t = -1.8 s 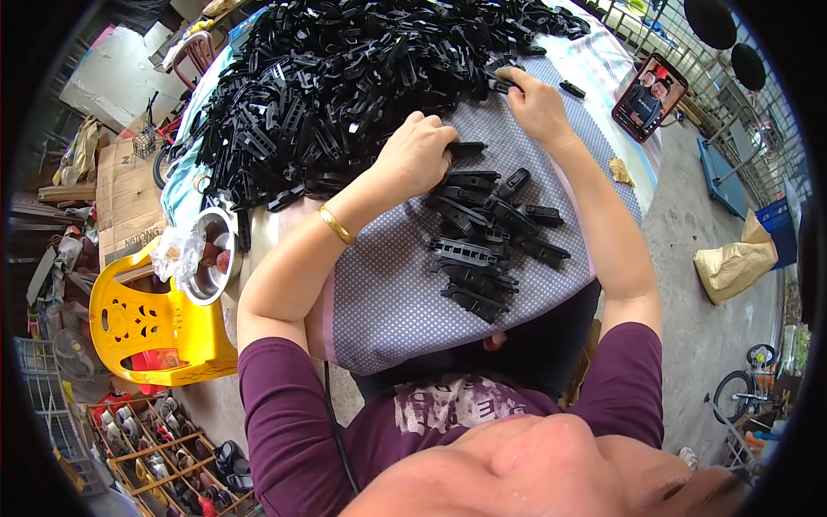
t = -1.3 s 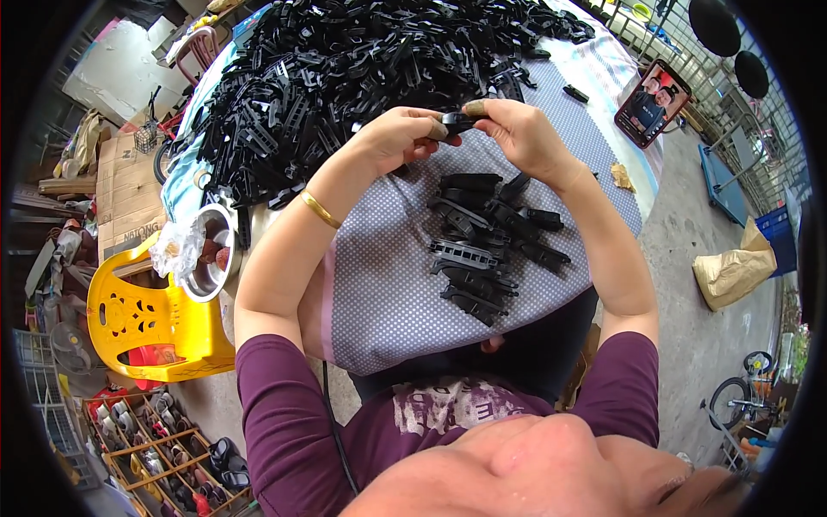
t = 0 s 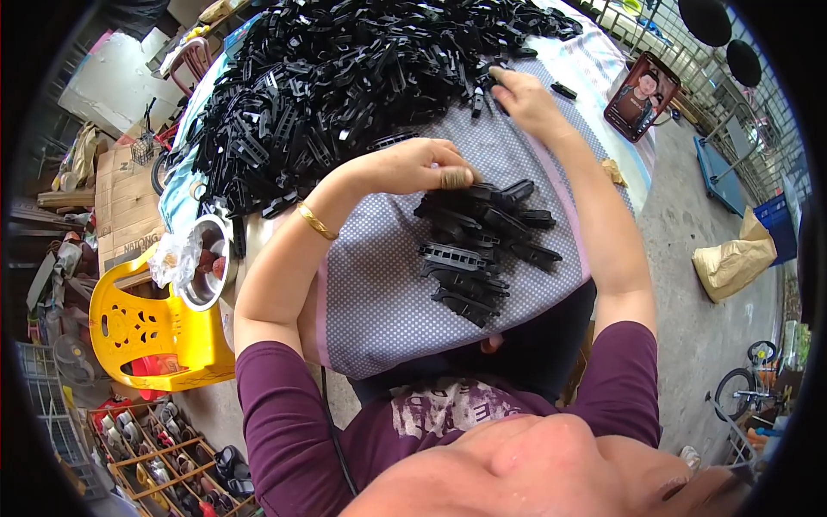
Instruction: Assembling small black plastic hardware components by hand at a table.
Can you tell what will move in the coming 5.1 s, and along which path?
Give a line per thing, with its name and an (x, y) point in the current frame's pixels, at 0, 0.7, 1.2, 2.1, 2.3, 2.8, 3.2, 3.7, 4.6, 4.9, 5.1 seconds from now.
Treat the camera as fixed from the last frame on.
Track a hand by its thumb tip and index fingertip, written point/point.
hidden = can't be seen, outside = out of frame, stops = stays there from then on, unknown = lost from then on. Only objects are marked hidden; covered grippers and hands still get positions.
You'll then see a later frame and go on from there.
black plastic clip body: hidden (450, 140) (442, 136) (441, 130) (441, 130) (474, 179) (449, 153) (449, 153) hidden hidden hidden
black plastic clip body: hidden hidden hidden hidden hidden (394, 142) (411, 136) (438, 135) (470, 167) hidden hidden
small black plastic lever: hidden hidden hidden hidden hidden hidden (463, 111) (448, 130) hidden hidden hidden
left hand: (469, 195)/(478, 176) (425, 140)/(432, 129) (424, 137)/(429, 130) (434, 146)/(433, 111) (433, 146)/(435, 111) (454, 176)/(459, 164) (400, 143)/(396, 129) (429, 123)/(434, 128) (460, 178)/(470, 155) (476, 212)/(491, 191) (488, 213)/(503, 208)
right hand: (492, 87)/(493, 68) (483, 110)/(461, 96) (462, 127)/(452, 114) (455, 154)/(447, 128) (456, 150)/(450, 125) (477, 111)/(461, 91) (456, 125)/(452, 105) (447, 145)/(438, 124) (505, 59)/(504, 50) (497, 45)/(518, 30) (471, 49)/(490, 37)

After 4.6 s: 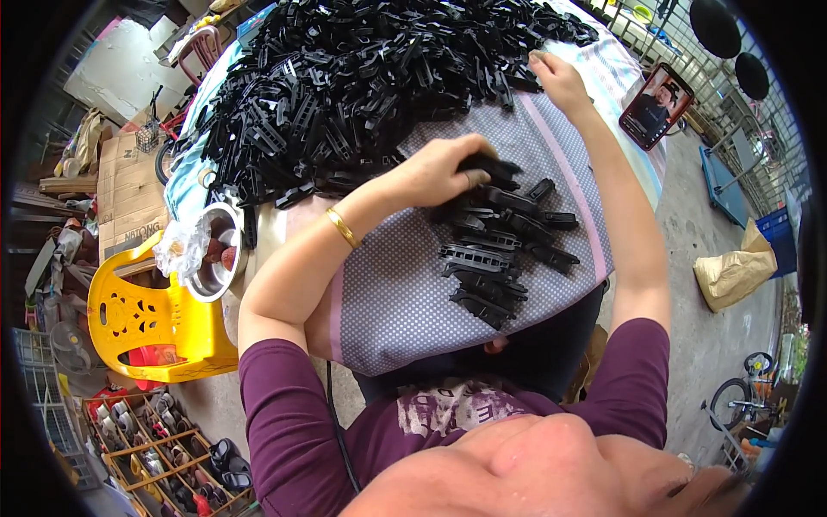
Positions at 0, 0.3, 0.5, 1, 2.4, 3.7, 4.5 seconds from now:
pile of assembled black plastic clips: (500, 248) (504, 262) (509, 261) (514, 270) (504, 273) stops
small black plastic lever: hidden hidden hidden hidden (505, 86) (479, 131) hidden
left hand: (481, 178)/(491, 155) (497, 213)/(511, 192) (509, 214)/(522, 210) (520, 215)/(537, 210) (456, 129)/(467, 121) (459, 144)/(465, 113) (451, 140)/(469, 119)
right hand: (526, 62)/(525, 54) (516, 49)/(536, 35) (491, 51)/(508, 40) (481, 89)/(485, 78) (497, 100)/(491, 72) (477, 150)/(469, 123) (497, 148)/(492, 125)

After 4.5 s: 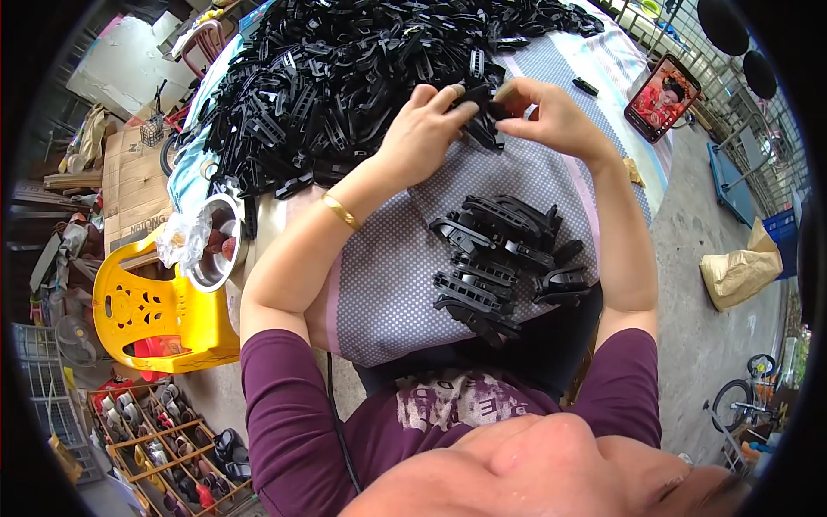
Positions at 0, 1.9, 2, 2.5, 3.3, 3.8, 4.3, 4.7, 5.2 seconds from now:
black plastic clip body: (473, 98) (463, 108) (465, 122) (487, 193) (487, 193) (487, 193) (487, 193) hidden hidden
black plastic clip body: hidden hidden hidden (470, 156) (472, 125) (463, 112) (456, 109) (490, 167) (489, 165)
small black plastic lever: hidden hidden hidden hidden (514, 74) (470, 109) (469, 108) hidden hidden
left hand: (453, 129)/(471, 108) (461, 122)/(465, 88) (460, 131)/(463, 106) (446, 148)/(483, 127) (457, 145)/(464, 124) (445, 113)/(455, 106) (447, 121)/(455, 93) (482, 173)/(491, 152) (446, 115)/(445, 83)
right hand: (499, 136)/(494, 114) (478, 128)/(476, 101) (490, 103)/(481, 85) (504, 125)/(493, 123) (509, 89)/(501, 62) (462, 126)/(450, 106) (463, 130)/(456, 102) (503, 66)/(491, 57) (477, 112)/(475, 95)

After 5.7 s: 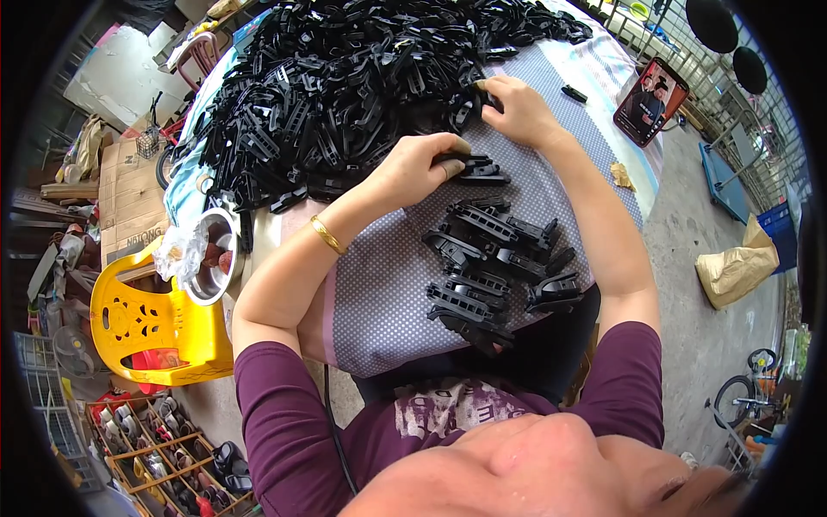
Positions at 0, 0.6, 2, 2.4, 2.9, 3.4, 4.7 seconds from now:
black plastic clip body: (465, 162) (482, 194) hidden hidden hidden hidden hidden
black plastic clip body: hidden (464, 143) (487, 192) (485, 195) (485, 195) (485, 195) hidden
black plastic clip body: hidden hidden hidden hidden (437, 119) (450, 125) (488, 180)
left hand: (457, 167)/(464, 149) (448, 149)/(458, 137) (479, 201)/(489, 179) (423, 145)/(425, 133) (426, 108)/(432, 110) (435, 122)/(446, 119) (412, 136)/(410, 117)
right hand: (486, 105)/(482, 85) (493, 118)/(490, 101) (485, 115)/(488, 106) (470, 128)/(456, 122) (449, 124)/(442, 105) (445, 138)/(443, 113) (485, 107)/(488, 86)

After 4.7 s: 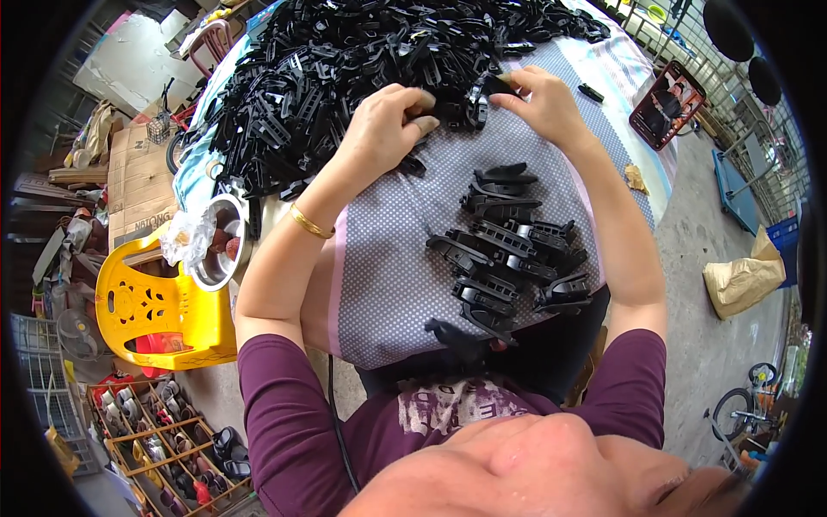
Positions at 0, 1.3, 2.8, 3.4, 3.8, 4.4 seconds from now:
black plastic clip body: (433, 111) (445, 118) (459, 183) (459, 183) (459, 183) hidden
small black plastic lever: (499, 87) (458, 117) hidden hidden hidden hidden
black plastic clip body: hidden hidden (434, 116) (449, 121) (452, 123) (492, 178)
left hand: (425, 128)/(423, 109) (446, 129)/(442, 102) (426, 102)/(432, 103) (449, 115)/(455, 103) (453, 133)/(458, 105) (491, 178)/(495, 162)
right hand: (498, 101)/(503, 81) (460, 130)/(456, 109) (479, 109)/(481, 92) (462, 116)/(459, 104) (470, 142)/(475, 125) (491, 93)/(500, 81)

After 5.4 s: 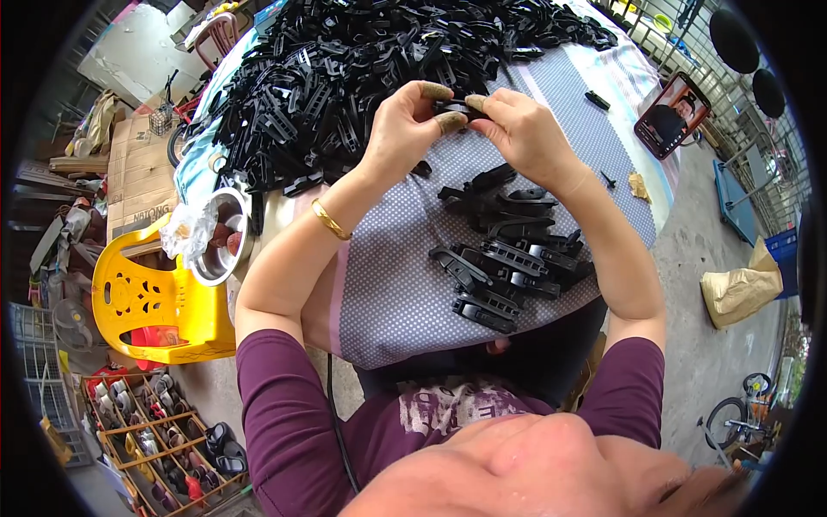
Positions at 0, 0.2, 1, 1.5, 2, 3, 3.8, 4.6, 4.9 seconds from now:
black plastic clip body: (456, 110) (465, 105) (508, 173) (504, 182) hidden hidden hidden hidden hidden
black plastic clip body: hidden hidden hidden hidden (446, 108) (470, 107) (467, 109) (502, 178) (499, 182)
left hand: (459, 116)/(452, 97) (461, 116)/(455, 97) (497, 185)/(497, 168) (439, 127)/(457, 109) (453, 111)/(455, 86) (448, 107)/(461, 98) (472, 126)/(471, 90) (493, 194)/(516, 166) (485, 145)/(475, 123)
right hand: (477, 125)/(473, 102) (477, 119)/(479, 85) (477, 112)/(473, 96) (496, 91)/(485, 85) (534, 63)/(526, 47) (483, 103)/(485, 97) (487, 124)/(495, 100) (512, 101)/(508, 102) (492, 137)/(502, 116)

